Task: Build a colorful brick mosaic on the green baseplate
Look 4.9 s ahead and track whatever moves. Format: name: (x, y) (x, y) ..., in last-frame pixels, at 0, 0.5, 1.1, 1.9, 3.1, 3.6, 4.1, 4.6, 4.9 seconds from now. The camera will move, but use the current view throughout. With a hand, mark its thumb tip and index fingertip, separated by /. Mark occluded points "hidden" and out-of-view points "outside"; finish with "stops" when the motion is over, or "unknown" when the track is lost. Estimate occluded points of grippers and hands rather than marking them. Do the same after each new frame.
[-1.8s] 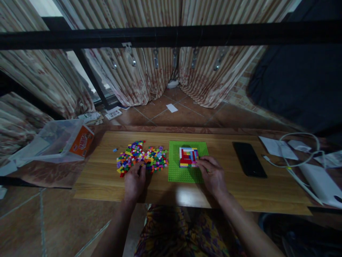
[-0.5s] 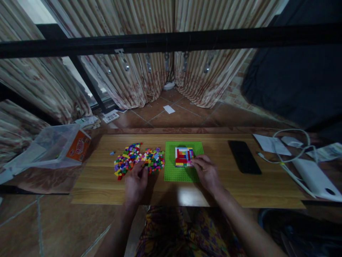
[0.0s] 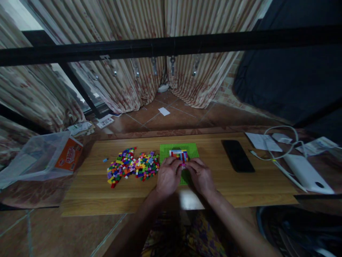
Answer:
lime green brick: hidden hidden hidden hidden hidden (123, 164) (156, 173) (189, 169) (190, 163)
left hand: (181, 167)/(184, 164) (182, 164)/(183, 166) (181, 163)/(182, 165) (110, 201)/(109, 193) (112, 184)/(114, 171) (112, 181)/(114, 171) stops
right hand: (187, 165)/(183, 166) (190, 161)/(189, 159) (187, 161)/(186, 159) (168, 177)/(168, 174) (123, 162)/(118, 161) (123, 167)/(120, 167) (154, 177)/(159, 173) (188, 171)/(187, 166) (188, 167)/(189, 161)

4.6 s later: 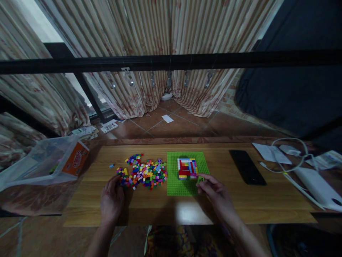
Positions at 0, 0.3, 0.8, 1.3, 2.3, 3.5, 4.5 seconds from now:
lime green brick: (200, 179) (201, 173) (200, 164) (194, 162) (192, 161) (188, 160) hidden
right hand: (200, 182)/(197, 176) (200, 177)/(199, 170) (200, 166)/(199, 159) (197, 164)/(194, 160) (193, 160)/(192, 159) (185, 160)/(188, 157) (135, 186)/(131, 187)

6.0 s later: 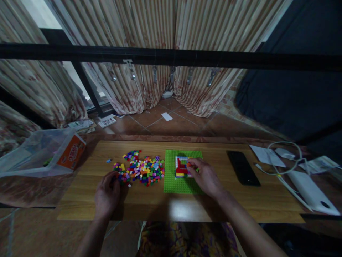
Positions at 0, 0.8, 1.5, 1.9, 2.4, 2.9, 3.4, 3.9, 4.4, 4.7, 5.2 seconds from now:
small light purple brick: hidden hidden hidden hidden hidden hidden hidden (126, 169) (162, 183) (187, 165) (182, 166)
right hand: (189, 167)/(186, 164) (187, 165)/(184, 164) (186, 163)/(192, 157) (186, 164)/(188, 157) (187, 164)/(187, 161) (151, 171)/(148, 170) (131, 157)/(129, 154) (126, 168)/(125, 167) (163, 187)/(159, 183) (187, 169)/(186, 167) (183, 167)/(180, 168)

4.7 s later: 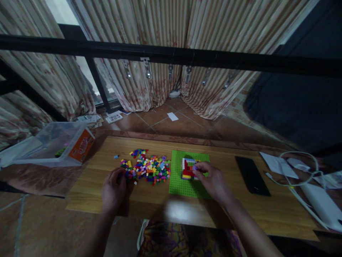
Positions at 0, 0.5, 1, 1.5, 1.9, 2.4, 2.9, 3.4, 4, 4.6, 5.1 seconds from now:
right hand: (195, 171)/(194, 169) (190, 169)/(187, 170) (190, 170)/(188, 170) (189, 168)/(187, 169) (190, 168)/(190, 172) (192, 168)/(190, 172) (189, 167)/(189, 171) (192, 163)/(193, 164) (187, 165)/(188, 161) (177, 164)/(174, 163) (170, 163)/(168, 166)

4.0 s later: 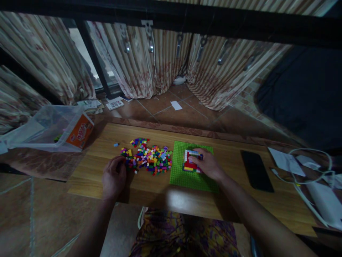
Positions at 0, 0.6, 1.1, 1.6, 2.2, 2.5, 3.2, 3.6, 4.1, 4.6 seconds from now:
small cream brick: hidden hidden hidden (196, 148) (198, 153) (197, 153) (195, 160) stops
right hand: (190, 157)/(191, 153) (180, 155)/(177, 154) (172, 154)/(170, 156) (194, 151)/(193, 148) (199, 157)/(195, 154) (200, 159)/(195, 154) (198, 164)/(193, 166) stops

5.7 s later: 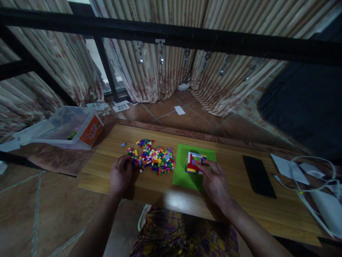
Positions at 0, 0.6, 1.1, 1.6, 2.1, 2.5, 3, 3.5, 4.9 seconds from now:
lavender flower-shaped piece: (170, 150) (170, 149) (171, 142) stops
small pale green brick: hidden hidden hidden hidden (182, 175) (195, 159) stops
right hand: (206, 171)/(197, 167) (174, 155)/(168, 156) (171, 158)/(170, 161) (169, 157)/(168, 157) (184, 176)/(179, 174) (199, 162)/(193, 160) (196, 163)/(189, 160) stops

